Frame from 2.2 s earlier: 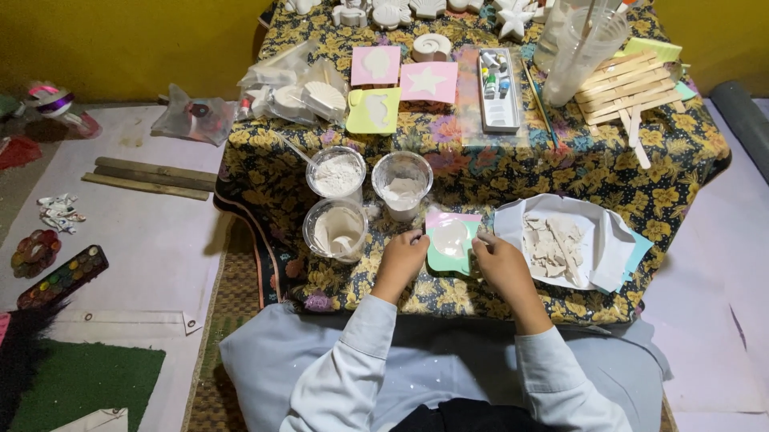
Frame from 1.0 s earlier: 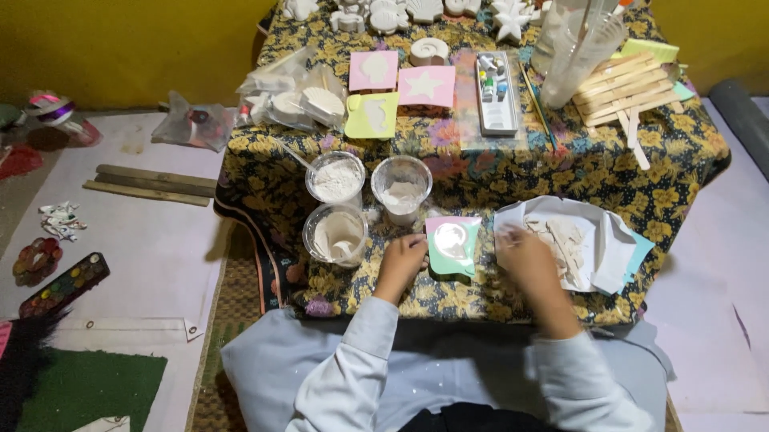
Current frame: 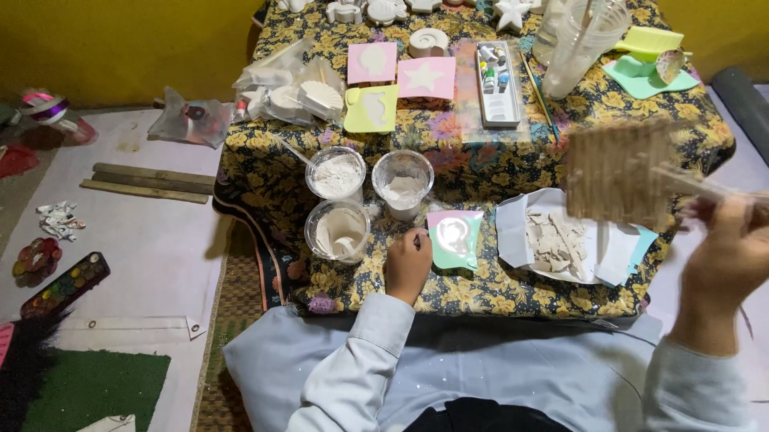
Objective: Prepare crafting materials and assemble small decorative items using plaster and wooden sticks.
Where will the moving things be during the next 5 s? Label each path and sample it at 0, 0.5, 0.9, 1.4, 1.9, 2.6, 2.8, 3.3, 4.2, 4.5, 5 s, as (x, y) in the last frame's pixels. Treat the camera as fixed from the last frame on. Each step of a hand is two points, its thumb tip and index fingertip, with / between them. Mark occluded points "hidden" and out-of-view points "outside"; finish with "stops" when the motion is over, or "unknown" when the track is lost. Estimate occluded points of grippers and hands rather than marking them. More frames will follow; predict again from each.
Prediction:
wooden popsicle-stick fan: (622, 173) (488, 296) (480, 305) (488, 284) (537, 226) (553, 203) (527, 222) (553, 210) (525, 199) (492, 254) (478, 324)
right hand: (736, 200)/(721, 204) (515, 303)/(511, 294) (534, 287)/(541, 285) (535, 295)/(557, 312) (557, 265)/(581, 292) (548, 253)/(582, 274) (559, 252)/(578, 279) (553, 257)/(578, 286) (554, 232)/(582, 260) (539, 269)/(554, 282) (526, 303)/(550, 319)

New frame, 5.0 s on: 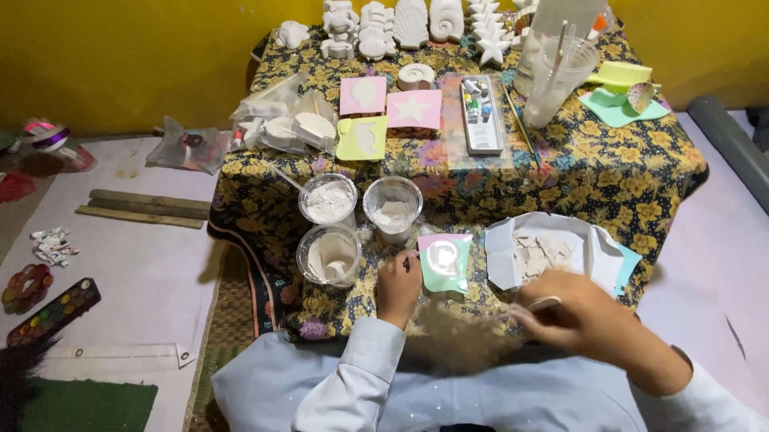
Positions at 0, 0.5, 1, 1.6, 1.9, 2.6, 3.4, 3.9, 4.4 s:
wooden popsicle-stick fan: (463, 336) (454, 377) (460, 334) (469, 288) (456, 385) (460, 342) (465, 325) (480, 264) (500, 211)
right hand: (509, 315)/(533, 330) (506, 336)/(512, 340) (517, 313)/(534, 321) (519, 304)/(541, 314) (507, 346)/(510, 352) (509, 325)/(526, 328) (514, 311)/(533, 318) (534, 283)/(550, 299) (532, 261)/(557, 285)

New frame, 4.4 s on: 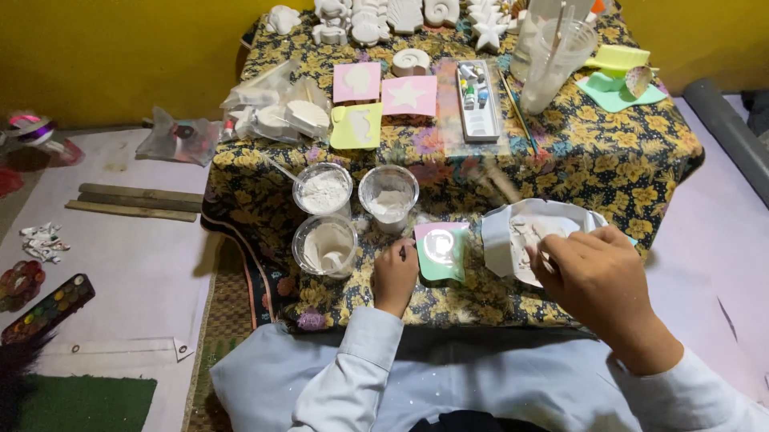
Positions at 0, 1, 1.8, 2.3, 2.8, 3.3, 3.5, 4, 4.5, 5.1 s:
wooden popsicle-stick fan: (505, 194) (521, 198) (466, 304) (451, 346) (455, 334) (481, 255) (455, 325) (493, 246) (498, 224) (462, 345)
right hand: (536, 245)/(560, 268) (538, 251)/(565, 271) (522, 298)/(548, 305) (509, 310)/(520, 311) (516, 301)/(533, 304) (539, 264)/(551, 276) (521, 296)/(536, 294) (537, 265)/(565, 281) (546, 259)/(569, 284) (522, 329)/(531, 328)

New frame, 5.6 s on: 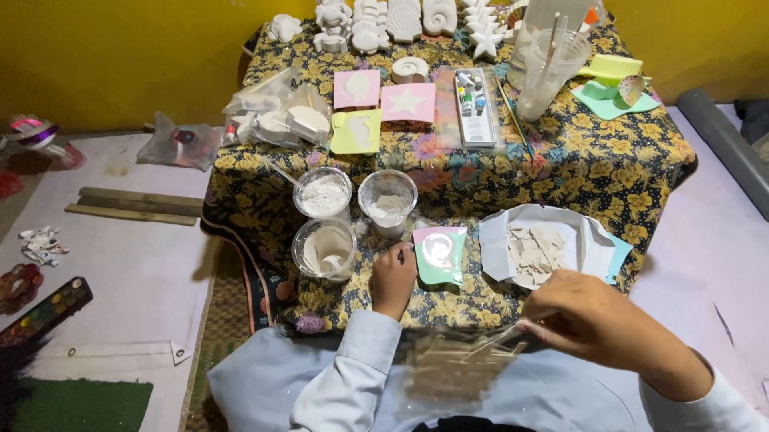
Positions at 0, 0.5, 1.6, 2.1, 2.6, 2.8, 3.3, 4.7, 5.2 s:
wooden popsicle-stick fan: (458, 365) (453, 348) (488, 299) (486, 292) (489, 238) (471, 297) (471, 255) (463, 273) (465, 265)
right hand: (521, 330)/(526, 327) (519, 304)/(524, 300) (521, 293)/(532, 294) (514, 277)/(527, 279) (544, 245)/(566, 248) (530, 261)/(537, 271) (534, 262)/(554, 272) (523, 270)/(536, 283) (525, 270)/(539, 277)

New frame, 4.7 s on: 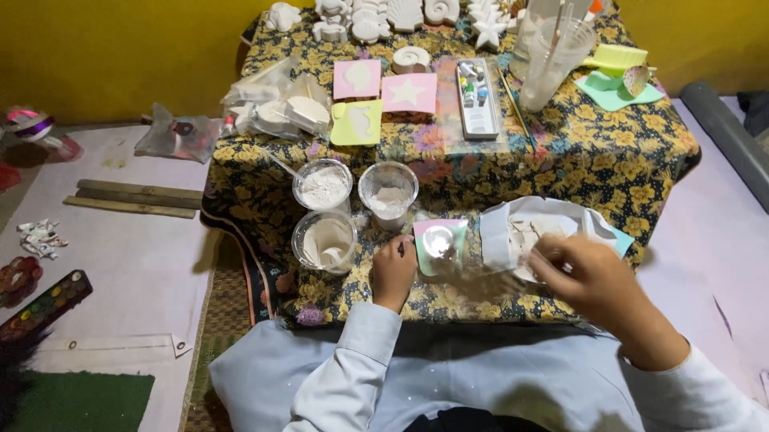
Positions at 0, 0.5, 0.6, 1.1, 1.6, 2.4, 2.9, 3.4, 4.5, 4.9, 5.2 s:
wooden popsicle-stick fan: (469, 264) (472, 255) (513, 205) (499, 204) (480, 246) (461, 343) (459, 349) (457, 334) (507, 193) (464, 288) (508, 204)
right hand: (530, 261)/(543, 274) (532, 261)/(546, 268) (550, 255)/(561, 261) (557, 263)/(551, 269) (536, 277)/(544, 280) (526, 301)/(537, 304) (520, 307)/(529, 309) (523, 295)/(532, 285) (531, 251)/(548, 262) (531, 268)/(538, 276) (534, 252)/(553, 272)

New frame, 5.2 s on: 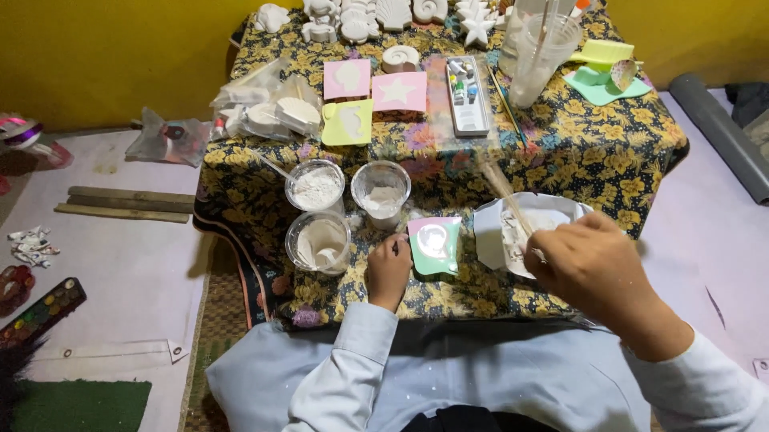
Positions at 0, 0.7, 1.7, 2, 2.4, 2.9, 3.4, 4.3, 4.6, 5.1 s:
wooden popsicle-stick fan: (505, 196) (486, 197) (487, 196) (482, 292) (486, 297) (485, 301) (492, 210) (458, 274) (480, 189) (498, 188)
right hand: (531, 242)/(550, 261) (532, 228)/(557, 256) (543, 249)/(545, 265) (522, 278)/(542, 287) (521, 282)/(518, 278) (527, 292)/(543, 296) (545, 231)/(574, 254) (524, 267)/(534, 283) (522, 235)/(543, 249) (517, 237)/(537, 248)

